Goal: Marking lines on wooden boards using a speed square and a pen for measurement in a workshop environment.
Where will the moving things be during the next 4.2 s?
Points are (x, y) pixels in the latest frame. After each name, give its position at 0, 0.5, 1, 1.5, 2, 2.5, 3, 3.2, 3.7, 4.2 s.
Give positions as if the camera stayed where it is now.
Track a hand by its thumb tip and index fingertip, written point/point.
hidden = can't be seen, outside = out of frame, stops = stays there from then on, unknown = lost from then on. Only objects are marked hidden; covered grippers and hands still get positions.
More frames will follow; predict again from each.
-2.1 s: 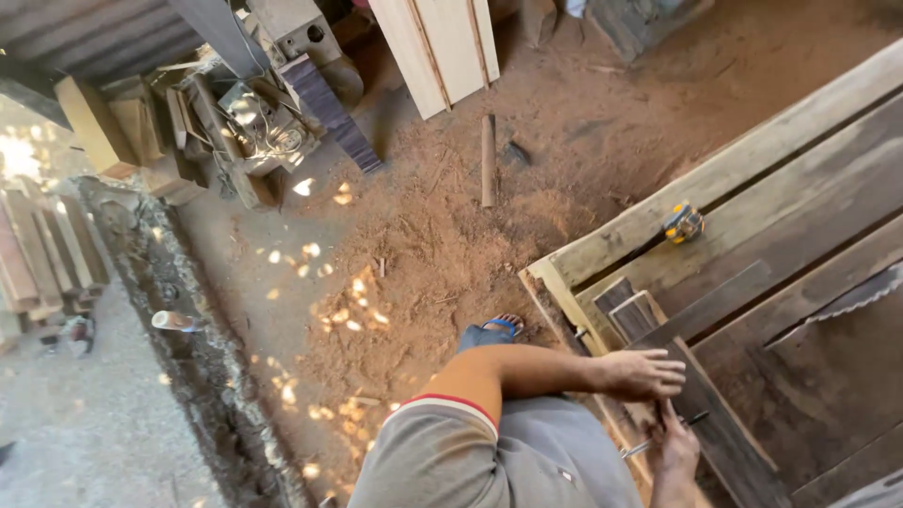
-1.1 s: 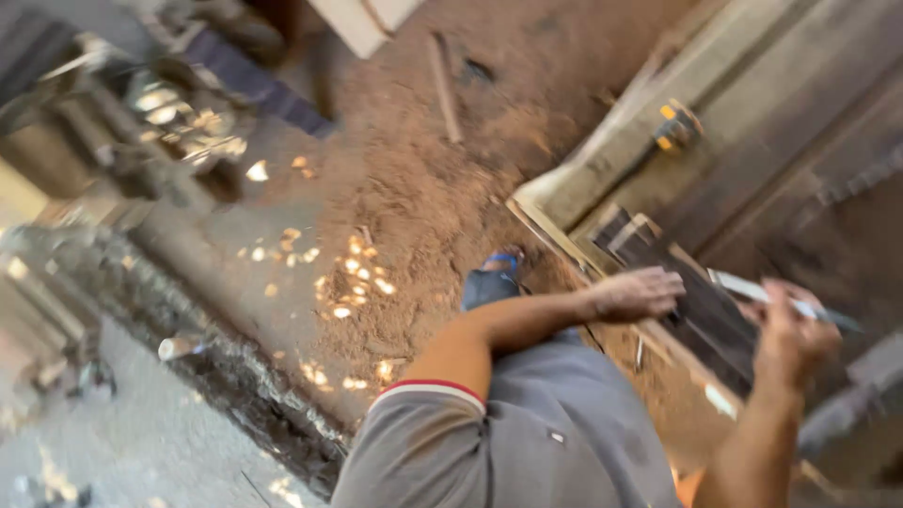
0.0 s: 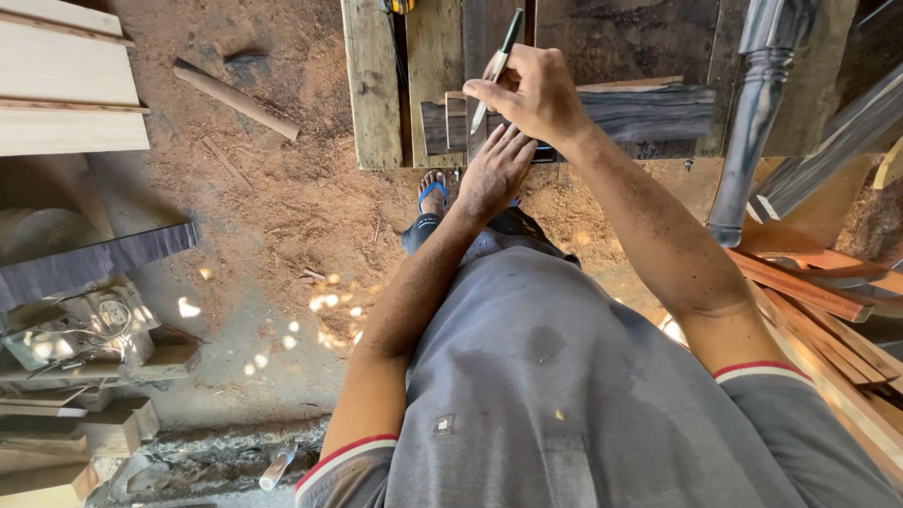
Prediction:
black and silver pen: (497, 69) (451, 91) (443, 100) (443, 99) (442, 100) (439, 101) (435, 102) (436, 101) (435, 91) (429, 131)
metal try square with black handle: (476, 68) (473, 54) (473, 57) (471, 57) (472, 57) (472, 58) (471, 57) (472, 57) (473, 49) (472, 59)
left hand: (530, 165)/(532, 137) (522, 170)/(526, 153) (527, 170)/(523, 159) (526, 169)/(521, 158) (527, 169)/(522, 159) (521, 171)/(520, 159) (520, 172)/(522, 161) (521, 171)/(523, 157) (525, 170)/(527, 157) (517, 170)/(516, 156)
right hand: (478, 81)/(493, 80) (433, 112)/(457, 106) (429, 120)/(459, 110) (429, 119)/(461, 110) (428, 121)/(458, 109) (428, 123)/(452, 110) (424, 124)/(451, 114) (426, 123)/(451, 113) (427, 115)/(446, 100) (428, 104)/(443, 108)

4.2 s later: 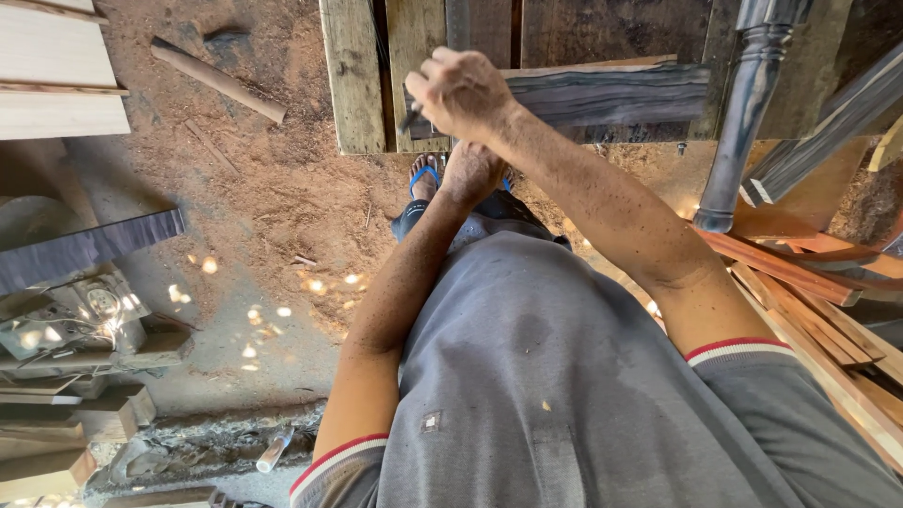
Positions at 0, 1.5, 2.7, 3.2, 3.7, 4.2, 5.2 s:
black and silver pen: (413, 113) (627, 195) hidden hidden hidden hidden outside
metal try square with black handle: (459, 35) (548, 98) (795, 119) (807, 106) stops
dark striped wooden board: (560, 99) (560, 99) (529, 99) (593, 135) (609, 166) (705, 158) outside
left hand: (507, 153)/(506, 139) (570, 205)/(584, 164) (528, 138)/(537, 60) (586, 150)/(623, 88) (608, 194)/(667, 150) (713, 184)/(785, 166) (658, 90)/(657, 46)
right hand: (412, 84)/(428, 88) (603, 192)/(595, 192) (789, 122)/(812, 116) (628, 168)/(678, 112) (612, 210)/(672, 173) (680, 209)/(750, 178) (886, 118)/(888, 144)

